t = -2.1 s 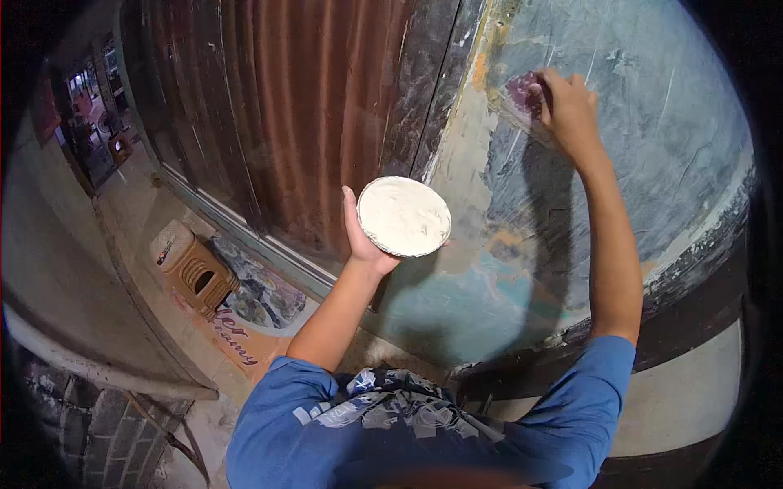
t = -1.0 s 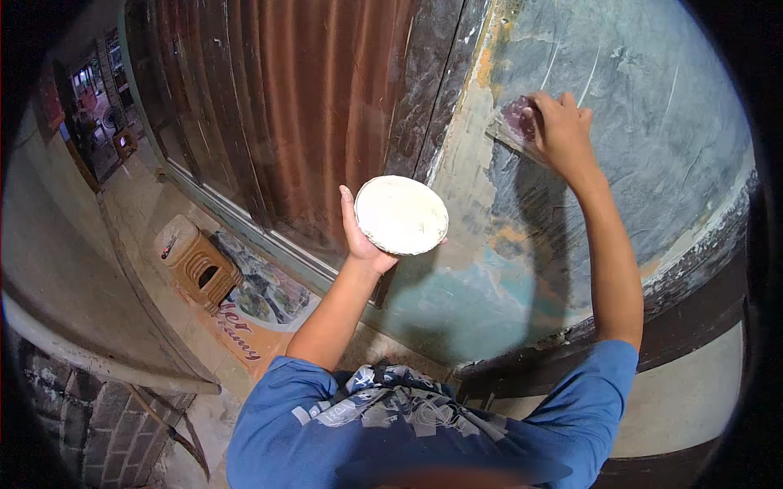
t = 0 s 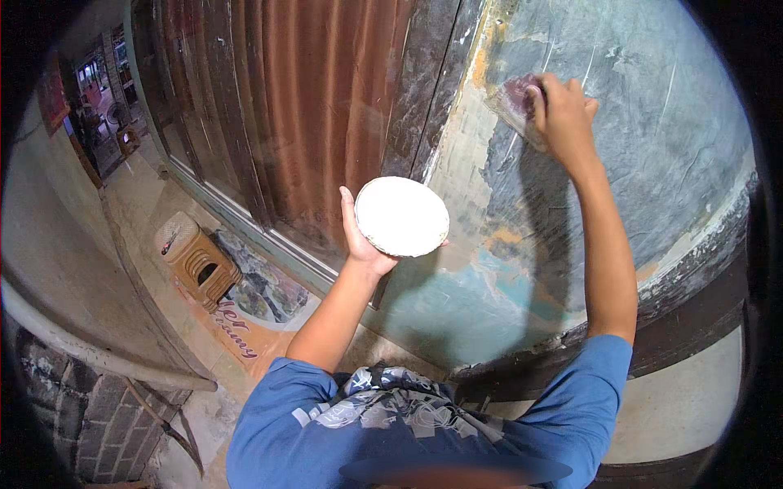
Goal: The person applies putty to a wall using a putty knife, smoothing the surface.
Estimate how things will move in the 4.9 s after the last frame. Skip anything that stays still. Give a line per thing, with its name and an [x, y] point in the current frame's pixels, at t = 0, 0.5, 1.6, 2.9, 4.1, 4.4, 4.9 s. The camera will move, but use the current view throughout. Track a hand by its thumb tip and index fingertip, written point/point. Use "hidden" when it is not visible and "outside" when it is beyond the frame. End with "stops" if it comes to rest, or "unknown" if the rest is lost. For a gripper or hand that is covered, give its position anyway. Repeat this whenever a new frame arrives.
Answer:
maroon plastic putty scraper: [517, 104] [518, 105] [502, 152] [513, 137] [511, 141] [506, 147] [510, 140]
right hand: [531, 94]/[532, 85] [539, 88]/[544, 81] [517, 130]/[518, 134] [535, 133]/[528, 119] [522, 130]/[523, 121] stops

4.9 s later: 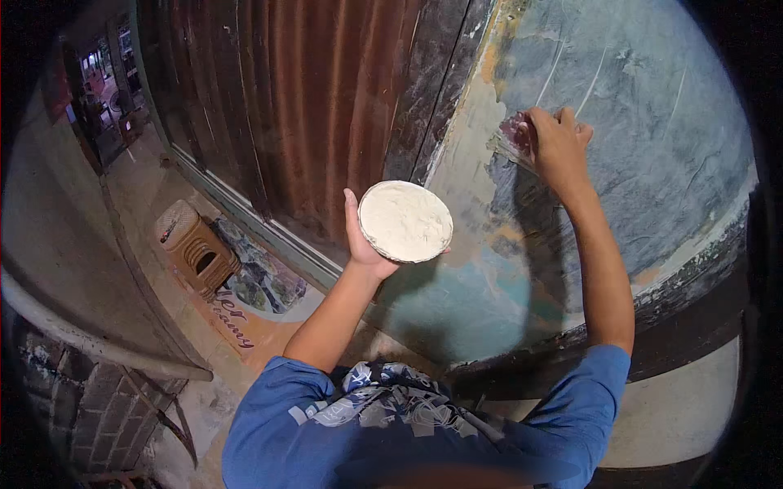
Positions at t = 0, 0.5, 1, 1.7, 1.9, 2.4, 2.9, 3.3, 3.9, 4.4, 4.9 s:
round tub of white putty: [405, 221] [418, 230] [433, 240] [474, 268] [488, 272] [487, 274] [475, 268] [411, 247] [372, 240] stops
maroon plastic putty scraper: [516, 137] [523, 119] [506, 235] [549, 257] [545, 269] [557, 261] [568, 237] [535, 172] [508, 169] [518, 162] [519, 162]
right hand: [527, 127]/[529, 120] [540, 107]/[542, 99] [511, 208]/[513, 218] [559, 229]/[556, 239] [550, 240]/[551, 244] [561, 236]/[556, 242] [568, 219]/[557, 223] [551, 160]/[553, 152] [521, 157]/[524, 150] [532, 151]/[538, 147] [534, 152]/[537, 144]

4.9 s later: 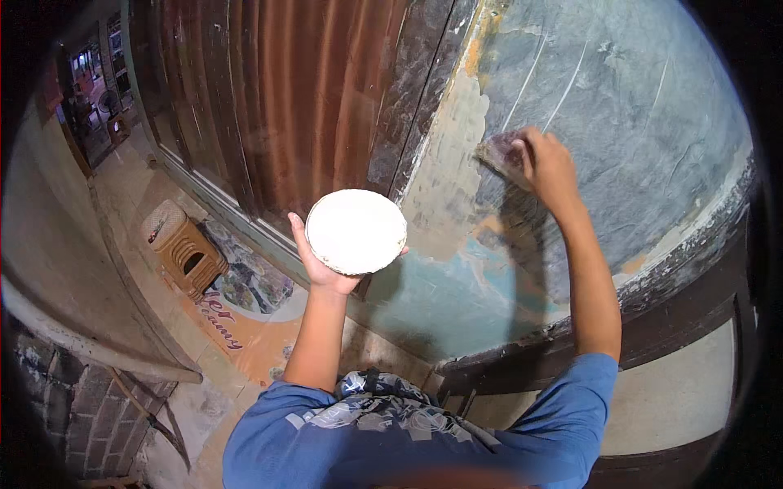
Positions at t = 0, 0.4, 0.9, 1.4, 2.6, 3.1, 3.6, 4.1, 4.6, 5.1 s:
round tub of white putty: [356, 231] [352, 233] [352, 237] [371, 242] [427, 237] [420, 243] [399, 229] [402, 220] stops
maroon plastic putty scraper: [504, 154] [499, 156] [488, 166] [463, 218] [500, 221] [521, 147] [505, 141] [497, 153] [504, 147] [513, 132]
left hand: [288, 216]/[346, 192] [283, 219]/[346, 194] [284, 222]/[342, 196] [304, 218]/[368, 198] [359, 208]/[424, 193] [351, 220]/[410, 201] [330, 210]/[390, 188] [335, 200]/[395, 179] [333, 198]/[392, 176] unknown
right hand: [519, 144]/[522, 136] [513, 143]/[517, 138] [507, 152]/[510, 146] [471, 184]/[471, 193] [505, 195]/[490, 200] [540, 136]/[542, 130] [519, 129]/[521, 125] [509, 143]/[512, 138] [519, 142]/[520, 135] [528, 119]/[533, 116]

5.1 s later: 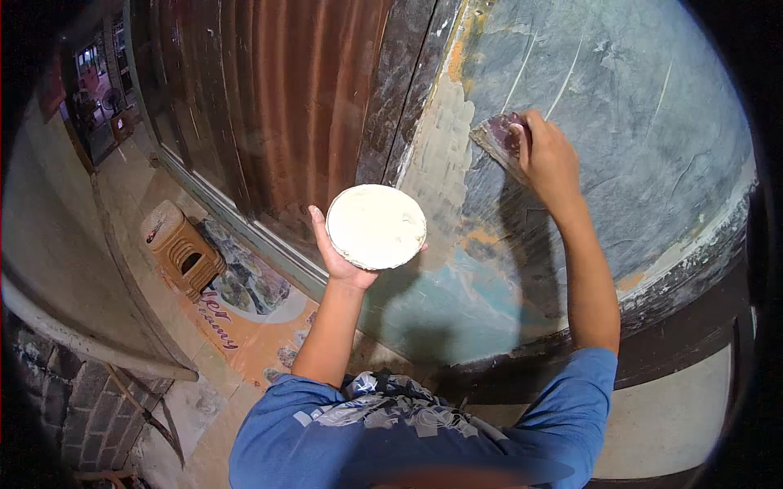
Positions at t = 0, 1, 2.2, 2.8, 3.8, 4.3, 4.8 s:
round tub of white putty: [379, 229] [376, 229] [363, 231] [376, 242] [383, 265] [390, 280] [389, 280]
maroon plastic putty scraper: [500, 141] [489, 164] [499, 137] [469, 225] [479, 276] [456, 300] [455, 305]
right hand: [516, 127]/[523, 124] [507, 147]/[510, 144] [514, 128]/[517, 121] [496, 191]/[491, 193] [488, 269]/[487, 260] [473, 285]/[470, 275] [478, 287]/[474, 277]

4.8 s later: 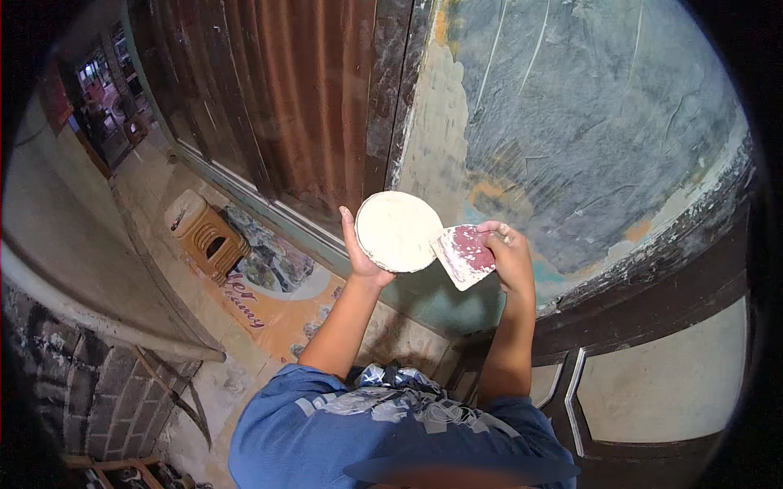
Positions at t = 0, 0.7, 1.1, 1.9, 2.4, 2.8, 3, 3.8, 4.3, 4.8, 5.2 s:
round tub of white putty: [399, 231] [394, 207] [335, 199] [338, 202] stops
maroon plastic putty scraper: [465, 254] [495, 227] [523, 186] [490, 136] [493, 146] [492, 147] [505, 119] [498, 130] [502, 124] [498, 139] [504, 127]
left hand: [338, 209]/[395, 197] [335, 181]/[394, 173] [279, 186]/[327, 165] [283, 188]/[332, 168] [287, 188]/[336, 171] [285, 189]/[336, 170] [286, 189]/[336, 171] [286, 187]/[335, 169] [285, 188]/[335, 171] [286, 190]/[334, 173] [289, 186]/[340, 169]
right hand: [486, 236]/[481, 226] [493, 227]/[481, 207] [545, 182]/[544, 176] [510, 133]/[509, 122] [506, 133]/[511, 126] [505, 134]/[513, 130] [516, 116]/[523, 113] [507, 124]/[515, 120] [516, 118]/[520, 111] [511, 132]/[515, 127] [520, 116]/[522, 115]

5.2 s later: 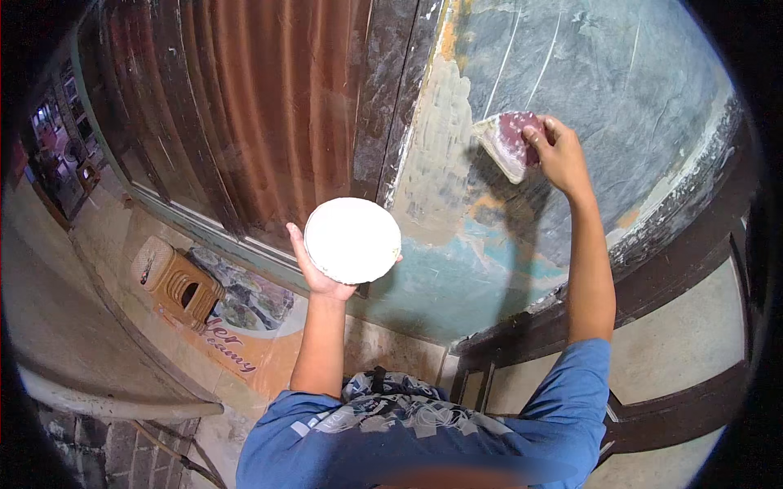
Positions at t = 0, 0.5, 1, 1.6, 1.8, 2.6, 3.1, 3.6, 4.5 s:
round tub of white putty: [352, 241] [387, 241] [388, 241] [376, 235] [376, 233] [355, 221] [356, 218] [358, 215] [374, 214]
maroon plastic putty scraper: [509, 142] [463, 232] [488, 216] [517, 124] [512, 79] [465, 44] [473, 31] [479, 31] [464, 74]
left hand: [289, 224]/[344, 200] [317, 215]/[382, 199] [322, 217]/[384, 199] [310, 217]/[372, 195] [308, 214]/[369, 191] [286, 214]/[338, 185] [288, 206]/[344, 180] [292, 203]/[350, 180] [302, 197]/[368, 171]
right hand: [525, 130]/[524, 129] [467, 205]/[462, 204] [491, 193]/[484, 190] [541, 110]/[538, 102] [530, 65]/[529, 49] [478, 23]/[473, 9] [485, 19]/[481, 6] [493, 14]/[491, 5] [480, 47]/[478, 47]

